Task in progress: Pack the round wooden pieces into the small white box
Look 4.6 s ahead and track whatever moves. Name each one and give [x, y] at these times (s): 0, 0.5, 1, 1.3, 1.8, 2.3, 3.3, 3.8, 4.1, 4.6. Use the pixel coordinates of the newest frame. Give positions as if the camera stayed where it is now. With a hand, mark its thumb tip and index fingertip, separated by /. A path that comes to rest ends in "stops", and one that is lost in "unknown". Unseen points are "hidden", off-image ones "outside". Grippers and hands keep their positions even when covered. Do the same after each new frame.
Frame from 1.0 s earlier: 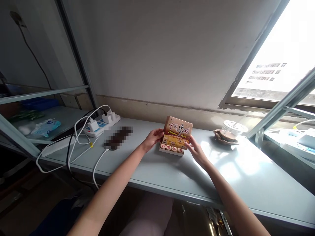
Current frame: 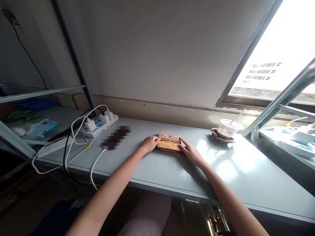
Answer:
printed cardboard box lid: [169, 142] [170, 143] [168, 142] [172, 133] [145, 127] stops
round wooden chess piece: hidden hidden hidden hidden hidden hidden [179, 137] [186, 139] hidden hidden
left hand: [160, 139]/[159, 144] [160, 138]/[157, 144] [164, 140]/[161, 135] [163, 135]/[159, 121] [152, 133]/[159, 125] [159, 137]/[159, 137] [158, 138]/[159, 134] [159, 138]/[159, 138] [159, 138]/[158, 141] [159, 138]/[156, 143]
right hand: [179, 145]/[178, 139] [180, 144]/[183, 135] [177, 148]/[177, 137] [179, 146]/[185, 129] [181, 136]/[179, 132] [178, 135]/[176, 134] [178, 139]/[178, 138] [186, 140]/[185, 139] [181, 140]/[179, 139] [184, 142]/[186, 142]

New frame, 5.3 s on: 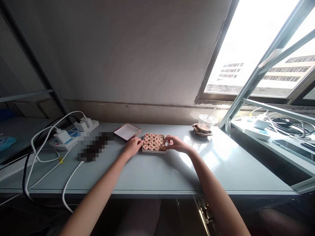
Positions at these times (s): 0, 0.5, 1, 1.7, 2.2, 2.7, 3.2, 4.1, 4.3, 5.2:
round wooden chess piece: [164, 144] [170, 141] [177, 141] [188, 140] [188, 140] [188, 140] hidden hidden hidden hidden
round wooden chess piece: hidden hidden hidden [153, 135] [172, 133] [181, 135] stops
round wooden chess piece: hidden hidden hidden hidden hidden [156, 139] [171, 136] hidden hidden [182, 138]
round wooden chess piece: hidden hidden hidden hidden hidden hidden hidden [168, 139] [179, 140] [184, 141]
right hand: [164, 148]/[164, 146] [170, 139]/[170, 137] [172, 137]/[168, 132] [161, 137]/[151, 134] [172, 132]/[172, 133] [158, 141]/[154, 138] [171, 136]/[172, 135] [168, 140]/[168, 138] [178, 140]/[179, 139] [155, 151]/[153, 148]

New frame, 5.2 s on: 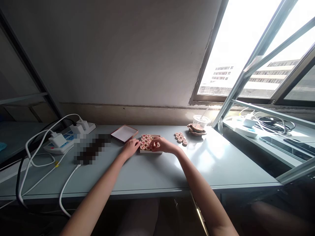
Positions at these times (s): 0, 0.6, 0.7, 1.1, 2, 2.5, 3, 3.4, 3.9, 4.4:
round wooden chess piece: [152, 147] [172, 142] [176, 144] [180, 144] stops
round wooden chess piece: hidden hidden hidden hidden hidden [148, 138] [165, 134] [172, 135] hidden hidden
round wooden chess piece: hidden hidden hidden hidden hidden hidden hidden hidden [148, 141] [172, 140]
right hand: [152, 151]/[150, 148] [172, 143]/[171, 143] [178, 145]/[176, 144] [175, 141]/[170, 139] [170, 133]/[170, 132] [152, 141]/[147, 139] [164, 134]/[165, 134] [173, 135]/[172, 135] [151, 145]/[147, 142] [172, 140]/[173, 139]

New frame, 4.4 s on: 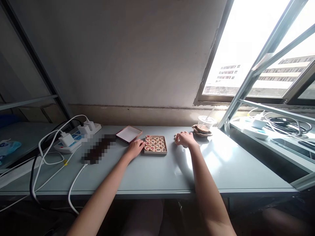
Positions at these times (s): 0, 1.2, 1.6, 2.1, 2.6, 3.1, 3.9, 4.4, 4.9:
round wooden chess piece: hidden hidden hidden [151, 136] [159, 133] hidden hidden hidden hidden
round wooden chess piece: hidden hidden hidden hidden hidden hidden hidden [149, 141] [175, 139]
right hand: [176, 141]/[177, 140] [181, 146]/[178, 146] [174, 138]/[173, 134] [156, 139]/[150, 133] [159, 133]/[160, 132] [161, 136]/[158, 131] [173, 137]/[172, 136] [149, 144]/[148, 141] [175, 140]/[172, 139]

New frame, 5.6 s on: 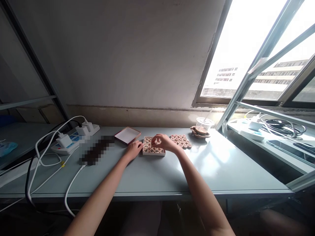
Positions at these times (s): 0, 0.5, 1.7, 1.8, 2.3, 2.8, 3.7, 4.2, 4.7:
round wooden chess piece: [153, 144] [174, 145] hidden hidden hidden hidden hidden hidden hidden
round wooden chess piece: hidden hidden [156, 140] [156, 140] [159, 136] [166, 135] hidden hidden hidden
left hand: [143, 143]/[142, 149] [144, 143]/[143, 146] [139, 143]/[143, 136] [139, 143]/[143, 137] [138, 144]/[143, 139] stops
right hand: [153, 146]/[153, 144] [174, 145]/[170, 142] [155, 139]/[156, 138] [155, 140]/[156, 139] [160, 135]/[161, 135] [167, 136]/[165, 134] [167, 137]/[167, 138] [165, 139]/[164, 135] [154, 147]/[155, 147]

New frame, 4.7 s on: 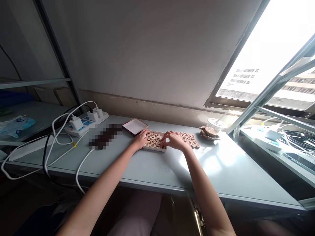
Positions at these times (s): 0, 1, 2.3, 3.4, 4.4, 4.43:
round wooden chess piece: [163, 142] [175, 138] hidden hidden hidden hidden
right hand: [162, 141]/[162, 141] [173, 138]/[174, 138] [178, 141]/[178, 140] [173, 131]/[174, 129] [173, 136]/[173, 134] [174, 136]/[174, 134]

